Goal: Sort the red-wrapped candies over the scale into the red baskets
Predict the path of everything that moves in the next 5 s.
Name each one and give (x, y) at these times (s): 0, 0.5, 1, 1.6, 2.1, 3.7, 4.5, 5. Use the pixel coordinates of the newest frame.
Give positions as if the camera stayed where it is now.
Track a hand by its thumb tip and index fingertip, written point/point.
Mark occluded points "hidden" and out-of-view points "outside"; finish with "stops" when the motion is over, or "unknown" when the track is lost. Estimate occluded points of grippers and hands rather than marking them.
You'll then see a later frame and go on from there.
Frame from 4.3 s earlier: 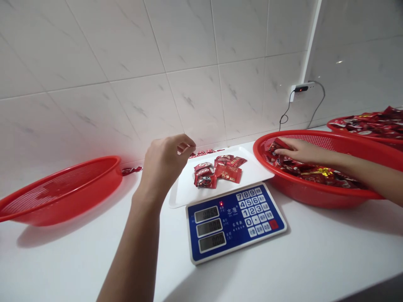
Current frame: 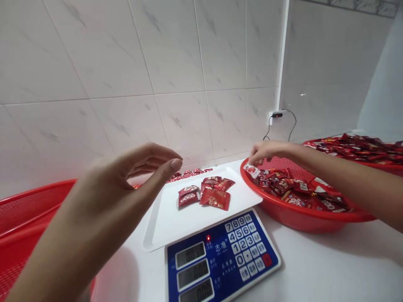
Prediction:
small bunch of red candy packets: (211, 195) (211, 195) (211, 195) (211, 195) (213, 197) outside outside outside
small red candy packet: (225, 185) (225, 185) (225, 185) (225, 185) (225, 185) (225, 185) (201, 186) hidden
handful of red and white candy packets: hidden hidden hidden hidden hidden (268, 178) (240, 158) (215, 177)
left hand: (182, 165)/(177, 164) (171, 161)/(170, 159) (183, 165)/(185, 167) (189, 169)/(189, 172) (216, 197)/(199, 171) (33, 257)/(23, 256) (179, 196)/(179, 198) (73, 227)/(80, 225)
right hand: (249, 163)/(251, 166) (238, 159)/(235, 160) (236, 160)/(235, 162) (235, 162)/(234, 164) (224, 179)/(220, 174) (273, 182)/(262, 177) (233, 166)/(229, 161) (209, 169)/(208, 168)

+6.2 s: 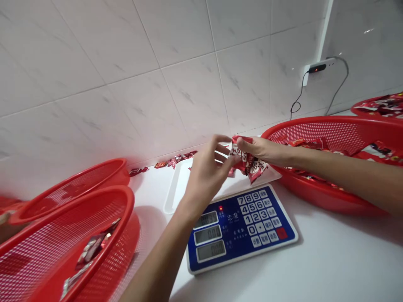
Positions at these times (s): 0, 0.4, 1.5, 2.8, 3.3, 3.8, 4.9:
handful of red and white candy packets: (246, 159) (252, 153) (228, 161) (206, 178) stops
red candy packet with white label: hidden hidden hidden (240, 141) (238, 143) (237, 144) (240, 182)
left hand: (238, 154)/(234, 144) (206, 160)/(208, 156) (231, 163)/(232, 159) (186, 160)/(182, 164) (197, 154)/(194, 160) (197, 155)/(195, 161) (201, 156)/(199, 162)
right hand: (228, 144)/(234, 160) (243, 143)/(239, 138) (229, 156)/(223, 153) (233, 137)/(231, 145) (231, 140)/(230, 151) (230, 142)/(229, 152) (242, 124)/(230, 135)

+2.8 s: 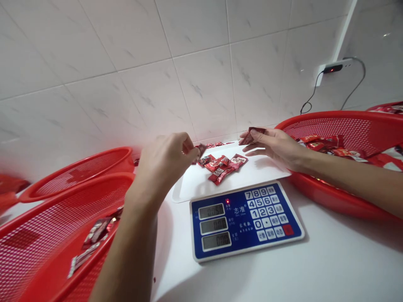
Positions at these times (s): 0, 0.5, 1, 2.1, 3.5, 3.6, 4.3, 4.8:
handful of red and white candy packets: (220, 166) (220, 166) (220, 166) (220, 166) (220, 166) (220, 166) (220, 166) (243, 164)
red candy packet with white label: (253, 135) (252, 136) (252, 137) (250, 176) (250, 176) (250, 176) (250, 176) hidden
left hand: (197, 150)/(193, 155) (211, 144)/(207, 150) (211, 145)/(208, 151) (214, 147)/(211, 152) (217, 149)/(215, 154) (218, 149)/(216, 154) (219, 140)/(208, 130) unknown
right hand: (246, 130)/(243, 138) (245, 132)/(243, 144) (245, 135)/(241, 146) (257, 118)/(240, 130) (255, 119)/(238, 134) (255, 119)/(238, 134) (242, 139)/(240, 141) (242, 165)/(236, 158)

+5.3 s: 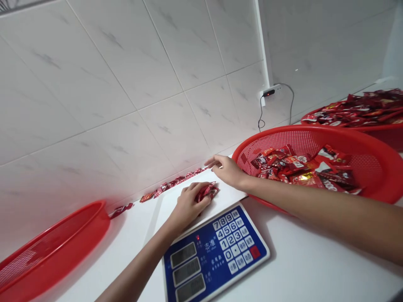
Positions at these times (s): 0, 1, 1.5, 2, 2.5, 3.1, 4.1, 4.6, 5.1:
handful of red and white candy packets: (207, 192) (203, 188) (183, 193) (187, 197) (176, 187) (185, 191) (138, 212) hidden hidden
red candy packet with white label: hidden hidden (209, 176) (198, 191) (191, 191) hidden hidden hidden hidden
left hand: (210, 194)/(213, 185) (208, 191)/(209, 184) (195, 187)/(190, 181) (197, 190)/(195, 188) (182, 189)/(181, 189) (202, 190)/(194, 184) (162, 210)/(158, 204) unknown
right hand: (215, 168)/(205, 167) (210, 175)/(203, 173) (211, 184)/(204, 184) (198, 190)/(203, 182) (198, 189)/(201, 188) (198, 196)/(202, 189) (216, 158)/(213, 156) (283, 188)/(268, 172) unknown

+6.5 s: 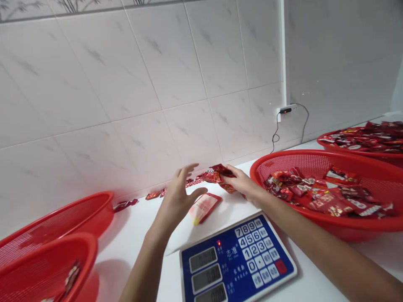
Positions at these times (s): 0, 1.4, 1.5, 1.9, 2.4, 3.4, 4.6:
bunch of shiny red candy packets: (220, 175) (223, 170) (226, 166) (227, 170) (230, 167) (226, 172) (237, 165)
bright red candy packet: hidden (203, 182) (200, 178) (222, 218) (223, 206) hidden (214, 195)
orange-red candy packet: hidden (229, 185) (229, 180) (226, 180) (227, 176) (222, 182) (204, 176)
left hand: (205, 185)/(198, 167) (209, 182)/(209, 182) (211, 181)/(208, 177) (215, 185)/(214, 186) (226, 205)/(229, 203) (223, 186)/(218, 182) (210, 178)/(202, 174)
right hand: (215, 175)/(215, 171) (211, 173)/(213, 170) (213, 166)/(216, 166) (215, 163)/(218, 163) (219, 157)/(221, 160) (215, 158)/(212, 167) (221, 151)/(230, 161)

